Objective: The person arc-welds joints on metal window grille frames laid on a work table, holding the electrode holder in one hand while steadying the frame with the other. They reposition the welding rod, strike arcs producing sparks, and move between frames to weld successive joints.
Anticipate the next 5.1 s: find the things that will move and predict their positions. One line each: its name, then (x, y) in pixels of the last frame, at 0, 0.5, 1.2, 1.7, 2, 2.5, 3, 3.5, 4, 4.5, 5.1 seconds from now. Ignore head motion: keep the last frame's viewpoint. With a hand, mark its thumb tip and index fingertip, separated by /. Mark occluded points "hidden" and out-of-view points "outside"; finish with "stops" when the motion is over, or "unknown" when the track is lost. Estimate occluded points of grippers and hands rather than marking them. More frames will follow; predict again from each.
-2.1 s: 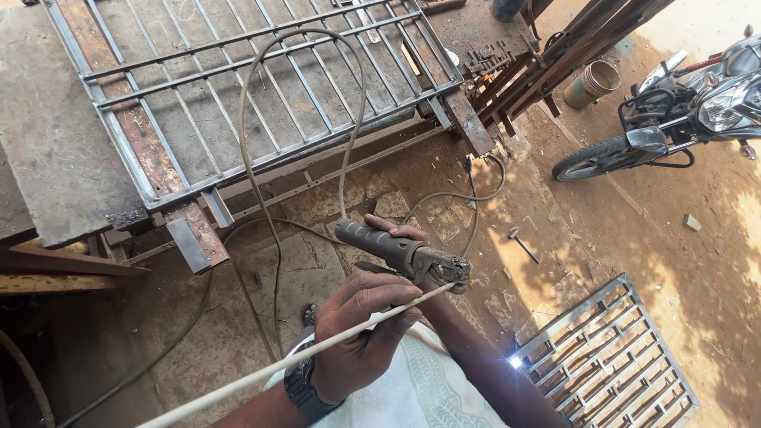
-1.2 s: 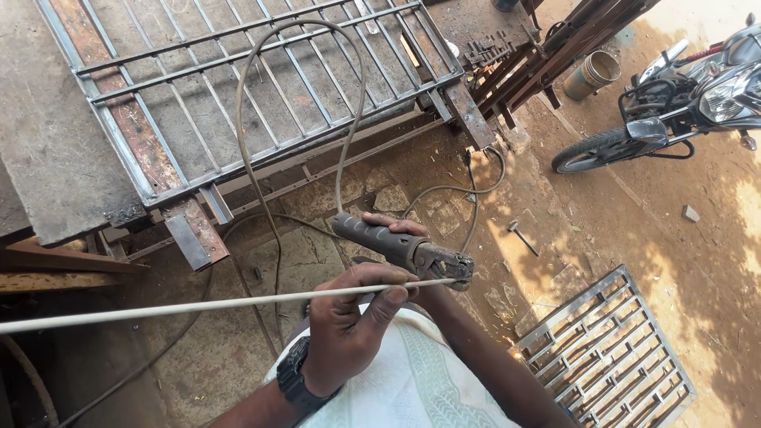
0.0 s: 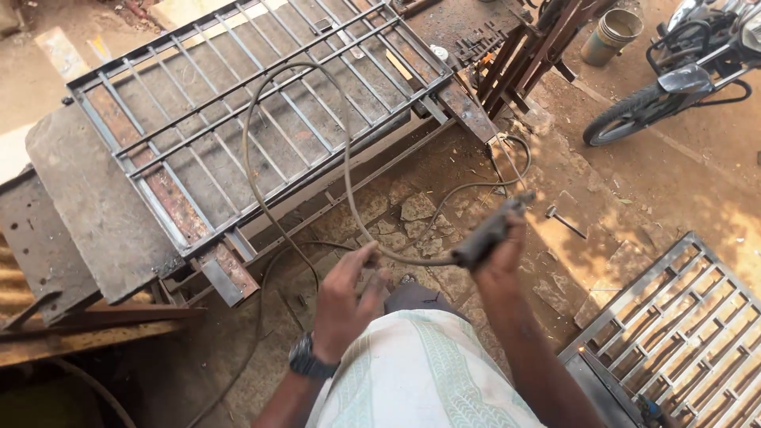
black electrode holder: (492, 233) (576, 268) (496, 160) (491, 185) (498, 196) (489, 170) (499, 158) (512, 185) (507, 173) (516, 156) (509, 167)
thin grey welding rod: (442, 223) (568, 163) (448, 96) (448, 120) (458, 128) (450, 103) (456, 97) (472, 124) (460, 114) (472, 87) (468, 100)
left hand: (386, 274)/(377, 245) (400, 242)/(392, 213) (320, 260)/(312, 248) (289, 265)/(283, 261) (293, 273)/(288, 265) (253, 364)/(243, 364) (280, 219)/(271, 204) (254, 169)/(236, 164) (239, 167)/(202, 158) (239, 163)/(203, 150) (295, 148)/(285, 132)
right hand: (502, 217)/(487, 211) (592, 253)/(567, 249) (471, 190)/(495, 154) (467, 207)/(491, 176) (472, 212)/(493, 190) (465, 187)/(486, 166) (476, 176)/(493, 155) (518, 172)/(504, 180) (486, 195)/(510, 163) (494, 170)/(513, 150) (485, 178)/(507, 159)

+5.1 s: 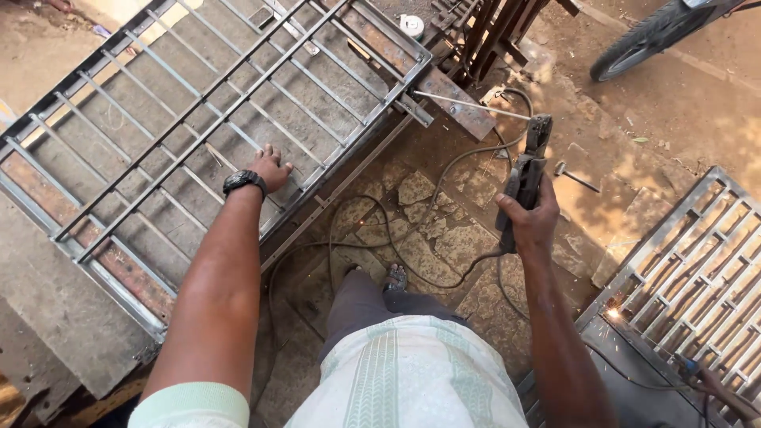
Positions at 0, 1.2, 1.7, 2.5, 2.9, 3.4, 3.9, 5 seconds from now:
black electrode holder: (526, 180) (516, 173) (514, 172) (548, 161) (536, 176) (542, 194) (553, 209) (511, 179)
thin grey welding rod: (472, 105) (459, 103) (456, 103) (502, 75) (492, 99) (501, 116) (511, 129) (454, 109)
left hand: (290, 164)/(277, 145) (263, 158)/(263, 159) (266, 161)/(262, 155) (266, 161)/(261, 154) (267, 162)/(261, 154) (262, 161)/(259, 155) (268, 166)/(261, 157) (264, 161)/(264, 156)
right hand: (500, 195)/(523, 169) (490, 191)/(511, 165) (487, 190)/(510, 163) (507, 189)/(548, 152) (504, 195)/(538, 165) (509, 211)/(547, 181) (520, 223)/(553, 196) (486, 200)/(509, 171)

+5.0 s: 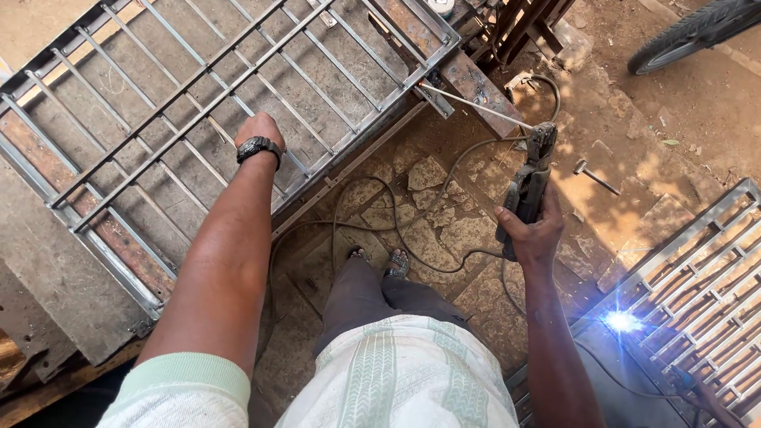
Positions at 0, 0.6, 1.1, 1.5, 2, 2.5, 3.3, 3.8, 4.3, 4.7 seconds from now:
black electrode holder: (528, 188) (526, 186) (528, 186) (527, 188) (524, 190) (516, 198) (507, 204) (517, 209) (511, 199) (505, 194)
thin grey welding rod: (477, 106) (478, 105) (480, 103) (481, 105) (487, 109) (482, 113) (481, 122) (497, 115) (476, 114) (471, 117)
right hand: (499, 207)/(527, 178) (496, 206)/(525, 175) (497, 205)/(526, 175) (496, 203)/(524, 179) (496, 204)/(519, 182) (489, 209)/(512, 189) (477, 215)/(509, 192) (485, 219)/(523, 198) (480, 214)/(515, 189) (474, 211)/(507, 186)

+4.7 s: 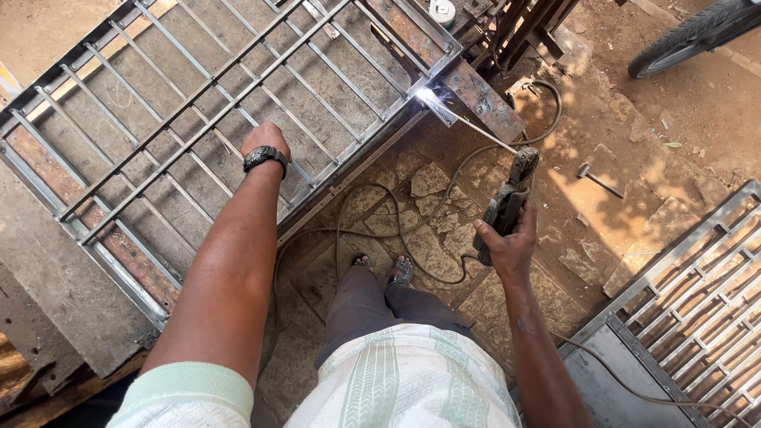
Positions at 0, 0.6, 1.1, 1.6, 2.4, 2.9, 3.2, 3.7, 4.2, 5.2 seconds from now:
black electrode holder: (509, 203) (521, 197) (532, 196) (539, 191) (545, 187) (547, 184) (547, 184) (547, 183) (546, 181) (516, 162)
thin grey welding rod: (474, 126) (483, 118) (490, 118) (494, 115) (498, 112) (498, 110) (498, 110) (495, 109) (495, 109) (474, 84)
left hand: (275, 148)/(275, 142) (275, 149)/(276, 145) (274, 147)/(276, 144) (274, 148)/(275, 146) (274, 150)/(275, 146) (275, 151)/(275, 147) (275, 149)/(275, 145) (274, 149)/(276, 148) (273, 147)/(276, 147) (287, 159)/(277, 150)
right hand: (477, 221)/(511, 196) (493, 212)/(524, 186) (512, 208)/(528, 186) (524, 204)/(535, 181) (532, 200)/(542, 173) (535, 197)/(547, 169) (535, 197)/(545, 171) (534, 196)/(544, 170) (531, 195)/(545, 166) (483, 198)/(515, 157)

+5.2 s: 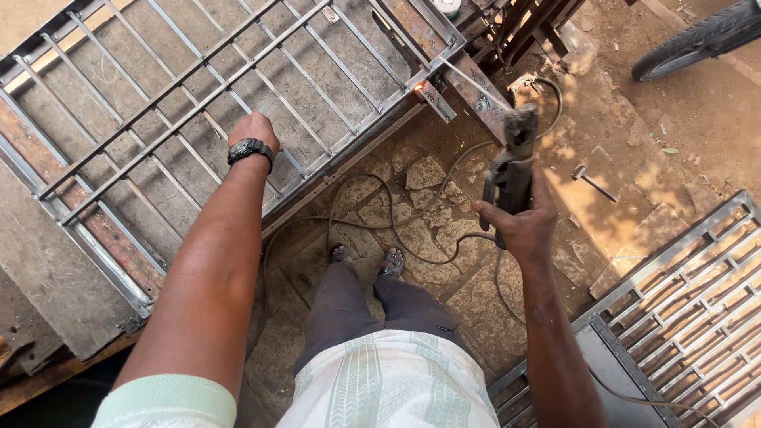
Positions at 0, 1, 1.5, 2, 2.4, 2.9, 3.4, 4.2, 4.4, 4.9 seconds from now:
black electrode holder: (512, 169) (394, 154) (391, 152) stops
thin grey welding rod: (477, 86) (390, 93) (390, 90) (383, 96) stops
left hand: (277, 146)/(267, 135) (308, 128)/(310, 128) (314, 131)/(311, 130) (316, 131)/(316, 131) (314, 132)/(312, 132) (316, 133)/(315, 133) (315, 134)/(313, 134) (317, 134)/(317, 134) stops
right hand: (477, 203)/(512, 163) (375, 198)/(411, 147) (371, 197)/(409, 146) (368, 196)/(403, 145) (369, 193)/(404, 144) (366, 196)/(400, 145) (366, 195)/(404, 142) stops

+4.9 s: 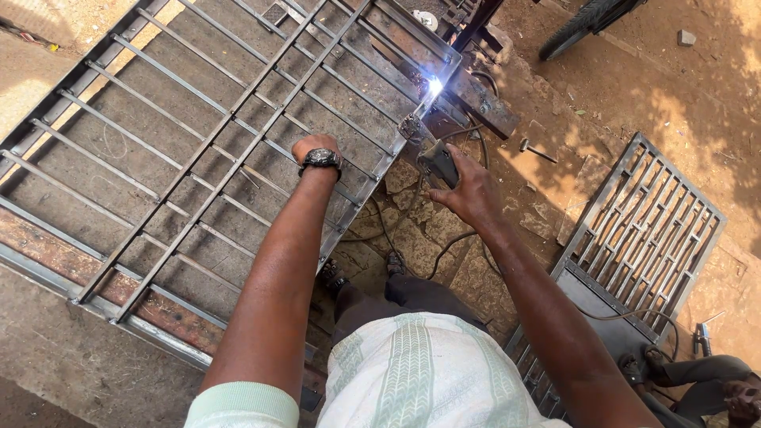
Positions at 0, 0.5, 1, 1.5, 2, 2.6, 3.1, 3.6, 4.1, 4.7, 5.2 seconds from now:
black electrode holder: (433, 155) (435, 154) (435, 154) (434, 152) (435, 153) (432, 165) (427, 177) (429, 168) stops
thin grey welding rod: (422, 103) (423, 102) (422, 102) (422, 101) (423, 100) (414, 106) (411, 122) stops
right hand: (424, 201)/(450, 145) (424, 199)/(450, 142) (425, 197)/(450, 142) (426, 196)/(449, 141) (427, 195)/(450, 141) (426, 211)/(449, 151) (419, 225)/(441, 161) (421, 214)/(444, 153) stops

